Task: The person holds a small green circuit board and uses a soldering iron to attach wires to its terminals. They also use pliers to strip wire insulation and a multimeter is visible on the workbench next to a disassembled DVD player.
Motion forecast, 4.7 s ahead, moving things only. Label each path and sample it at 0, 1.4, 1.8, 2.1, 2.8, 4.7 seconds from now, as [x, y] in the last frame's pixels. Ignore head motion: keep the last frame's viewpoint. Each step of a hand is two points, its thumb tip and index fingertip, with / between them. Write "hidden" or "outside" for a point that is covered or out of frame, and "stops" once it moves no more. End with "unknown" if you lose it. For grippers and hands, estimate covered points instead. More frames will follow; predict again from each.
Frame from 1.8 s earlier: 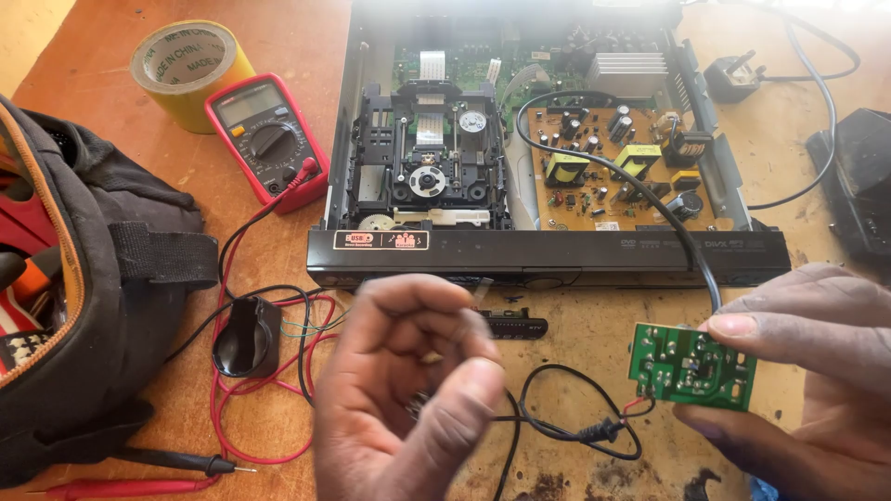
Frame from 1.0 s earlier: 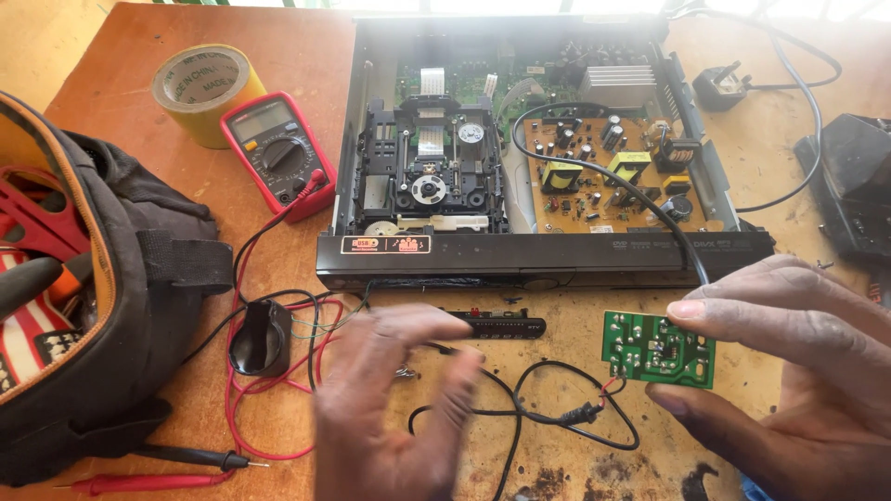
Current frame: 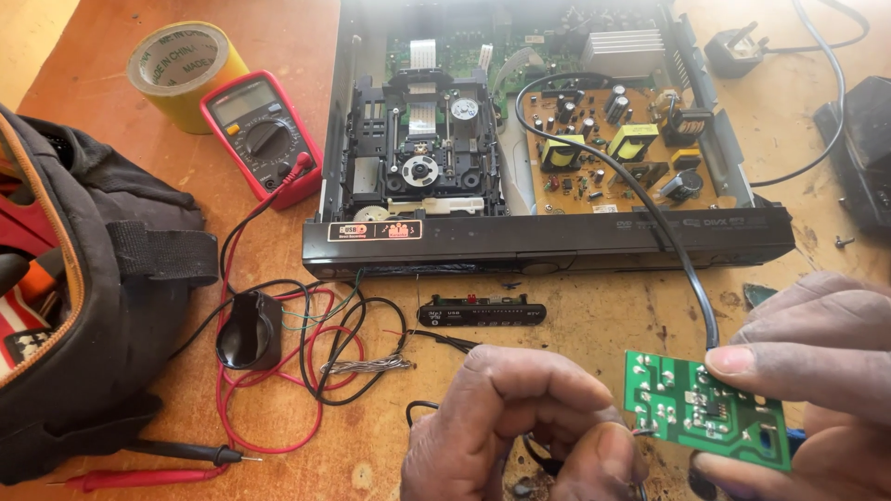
small green circuit board: [704, 409] [645, 293] [637, 281] [608, 261] [766, 303] [528, 333]
thin black cable with red and black leads: [546, 459] [617, 441] [620, 438] [612, 419] [695, 417] [512, 418]
left hand: [624, 419]/[600, 405] [592, 325]/[596, 337] [607, 323]/[597, 326] [580, 307]/[574, 308] [734, 332]/[724, 329] [493, 382]/[480, 383]
right hand: [688, 464]/[730, 356] [627, 327]/[691, 272] [624, 318]/[679, 255] [624, 310]/[670, 216] [749, 424]/[713, 349] unknown

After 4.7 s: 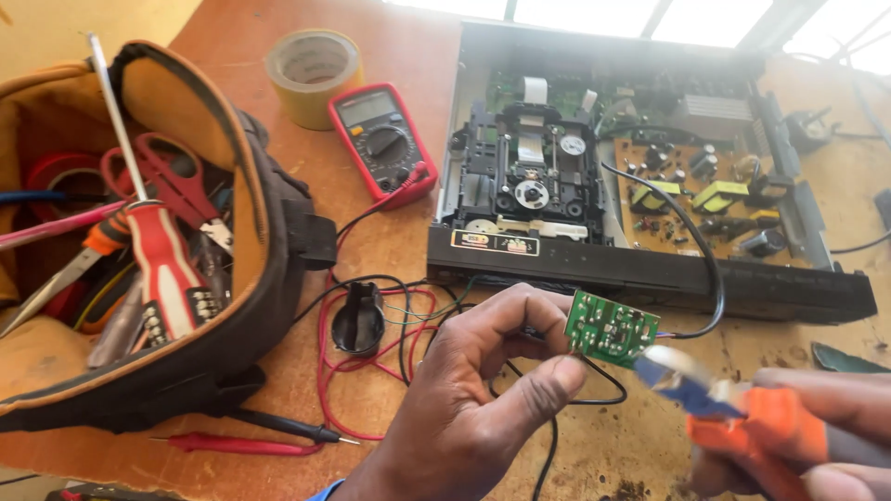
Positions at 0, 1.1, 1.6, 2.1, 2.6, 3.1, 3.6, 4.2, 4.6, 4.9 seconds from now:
small green circuit board: [611, 330] [608, 358] [607, 367] [620, 367] [621, 356] [621, 352] [632, 341] [647, 351] [647, 357] [661, 359]
orange-handled cutting pliers: hidden [697, 430] [695, 432] [693, 430] [690, 422] [725, 449] [814, 397] [810, 369] stops
thin black cable with red and black leads: [592, 397] [533, 401] [532, 408] [519, 500] [534, 468] [537, 456] [547, 446] [535, 463] [570, 319] [563, 318]
left hand: [578, 366]/[563, 367] [578, 388]/[567, 388] [564, 394]/[557, 386] [582, 394]/[575, 389] [579, 390]/[570, 391] [582, 393]/[576, 395] [614, 389]/[597, 386] [629, 400]/[613, 401] [628, 406]/[609, 410] [632, 409]/[616, 409]

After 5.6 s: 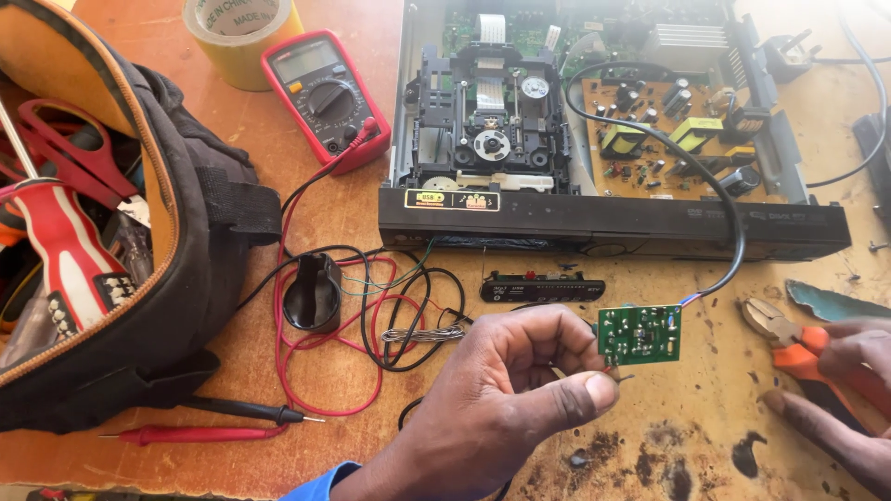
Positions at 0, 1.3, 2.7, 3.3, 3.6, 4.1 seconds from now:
small green circuit board: [639, 334] [658, 346] [633, 328] [670, 329] [689, 345] [647, 319]
orange-handled cutting pliers: [805, 354] [846, 365] stops
thin black cable with red and black leads: [409, 411] [564, 310] [432, 417] [435, 405] [440, 405] [420, 410]
left hand: [617, 390]/[601, 380] [643, 398]/[613, 406] [625, 392]/[623, 387] [674, 404]/[656, 395] [700, 422]/[671, 418] [655, 397]/[638, 361]
right hand: [777, 403]/[814, 381] [692, 398]/[701, 370] [864, 446]/[824, 382] [773, 362]/[779, 356] [729, 436]/[714, 382] [668, 361]/[663, 362]

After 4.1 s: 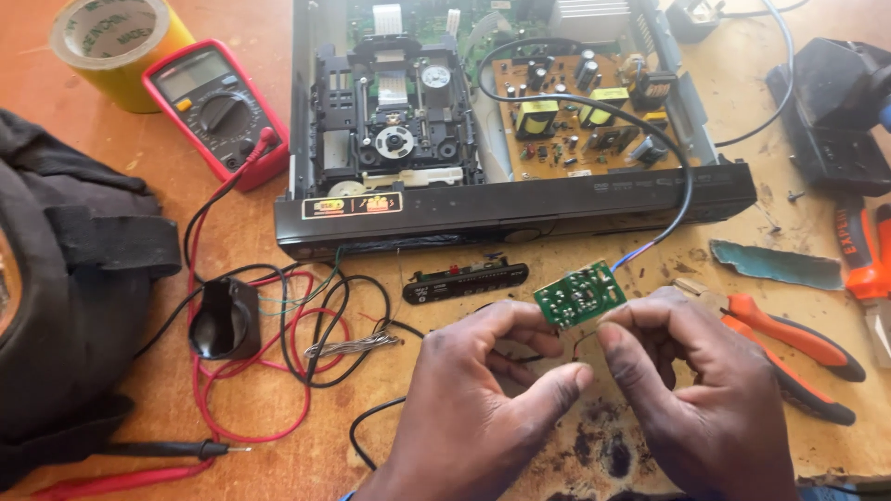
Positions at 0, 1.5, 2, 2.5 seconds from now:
small green circuit board: [581, 295] [538, 281] stops
thin black cable with red and black leads: [365, 417] [363, 394] [355, 369] [356, 363]
left hand: [591, 373]/[575, 338] [566, 379]/[550, 398] [560, 348]/[548, 367] [551, 343]/[545, 365]
right hand: [609, 334]/[607, 335] [575, 326]/[574, 332] [572, 337]/[572, 345] [571, 332]/[574, 342]

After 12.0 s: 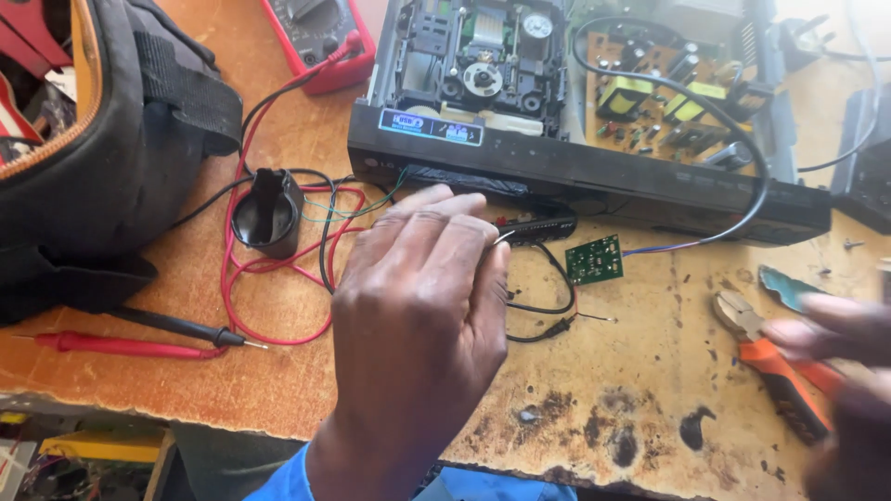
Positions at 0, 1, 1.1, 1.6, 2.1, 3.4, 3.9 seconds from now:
small green circuit board: [594, 260] [590, 289] [590, 293] [654, 306] [680, 316] [662, 314] [655, 307]
blue-handled soldering iron: hidden [687, 247] [688, 248] [814, 267] [887, 268] [851, 264] [882, 295]
thin black cable with red and black leads: [550, 331] [550, 331] [550, 331] [365, 343] [400, 359] [602, 429] [600, 424]
left hand: [495, 245]/[494, 247] [589, 343]/[605, 326] [594, 344]/[606, 327] [626, 359]/[624, 355] [661, 376]/[632, 375] [647, 378]/[642, 340] [642, 367]/[631, 335]
right hand: [816, 416]/[824, 367] [600, 320]/[652, 267] [603, 320]/[650, 268] [660, 341]/[758, 328] [690, 359]/[834, 352] [680, 355]/[812, 317] [822, 395]/[825, 324]

